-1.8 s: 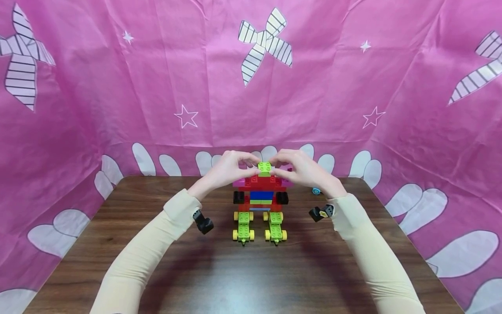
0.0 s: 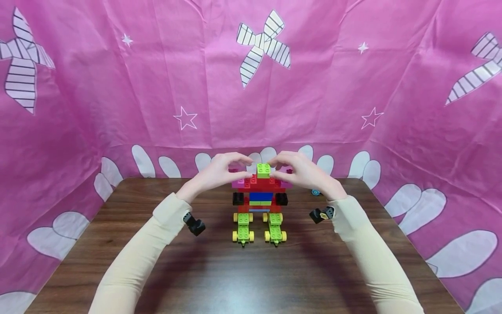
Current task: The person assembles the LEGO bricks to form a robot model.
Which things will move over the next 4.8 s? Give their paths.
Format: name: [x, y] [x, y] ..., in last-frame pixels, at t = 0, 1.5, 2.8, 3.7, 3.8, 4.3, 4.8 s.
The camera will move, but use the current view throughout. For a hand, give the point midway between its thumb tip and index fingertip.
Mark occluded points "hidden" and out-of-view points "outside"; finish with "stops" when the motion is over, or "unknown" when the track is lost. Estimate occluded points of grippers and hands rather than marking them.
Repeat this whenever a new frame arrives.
lime green wheeled brick with blue wheels: [317, 192] [317, 192] [323, 195] [322, 205] stops
left hand: [257, 170] [236, 178] stops
right hand: [274, 172] [331, 181] [337, 201] [335, 208] stops

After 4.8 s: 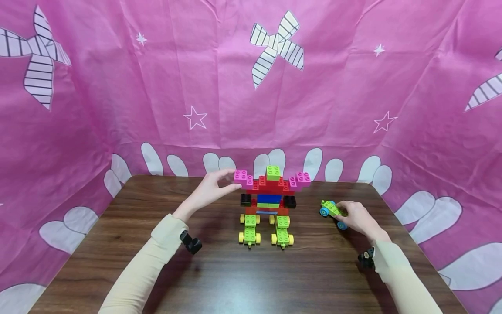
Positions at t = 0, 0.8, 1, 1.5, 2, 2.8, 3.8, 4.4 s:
lime green wheeled brick with blue wheels: [335, 213] [339, 200] [342, 193] [348, 172] [338, 162] [316, 153] [288, 160] [281, 163]
right hand: [343, 213] [350, 202] [354, 194] [358, 173] [347, 163] [325, 154] [294, 161] [286, 164]

